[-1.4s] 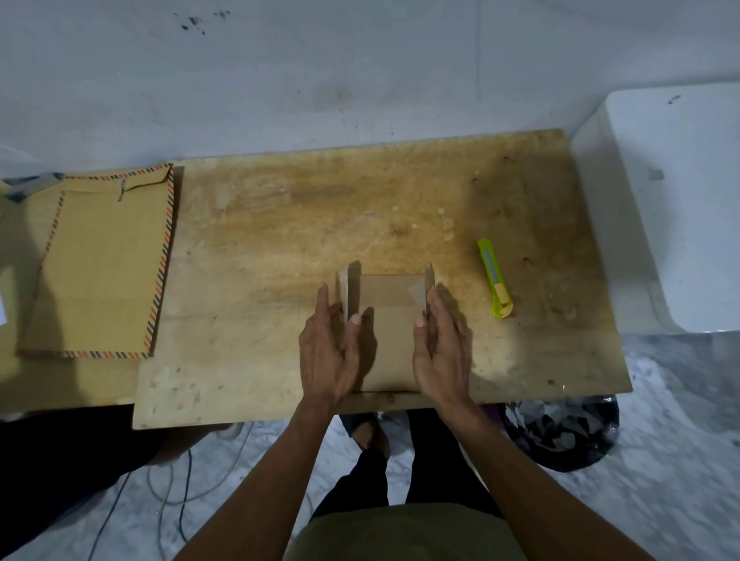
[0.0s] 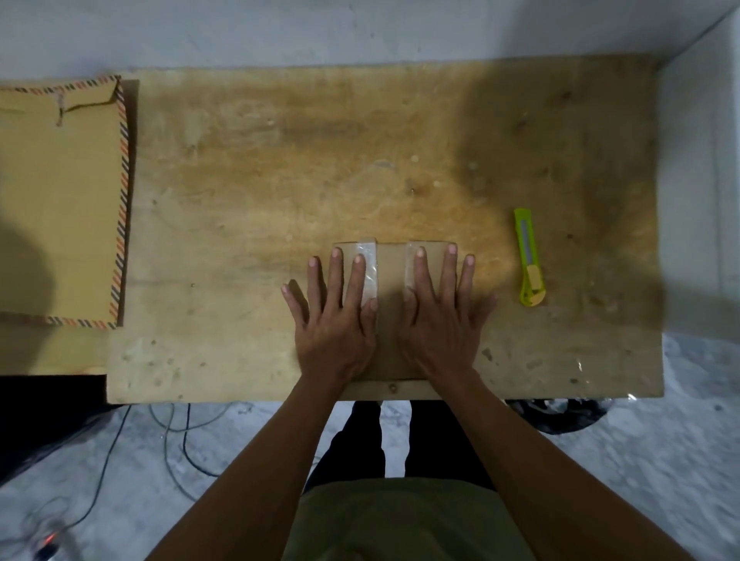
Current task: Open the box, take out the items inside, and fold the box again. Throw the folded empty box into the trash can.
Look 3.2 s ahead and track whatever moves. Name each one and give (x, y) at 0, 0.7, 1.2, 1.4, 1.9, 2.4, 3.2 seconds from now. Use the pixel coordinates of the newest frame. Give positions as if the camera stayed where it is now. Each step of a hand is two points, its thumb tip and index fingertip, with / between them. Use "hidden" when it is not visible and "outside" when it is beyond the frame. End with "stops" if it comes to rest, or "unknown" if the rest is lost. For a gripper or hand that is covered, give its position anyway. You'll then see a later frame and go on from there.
flattened brown cardboard box: (391, 310) (391, 311) (390, 312) (386, 306) (392, 291) (721, 449) (607, 437)
left hand: (369, 299)/(352, 261) (375, 299)/(359, 264) (371, 297)/(348, 252) (369, 294)/(340, 244) (362, 263)/(323, 206) outside/(700, 335) (605, 423)/(587, 418)
right hand: (413, 292)/(429, 255) (409, 289)/(442, 267) (397, 290)/(448, 261) (400, 284)/(452, 252) (433, 278)/(480, 229) outside (639, 453)/(632, 448)

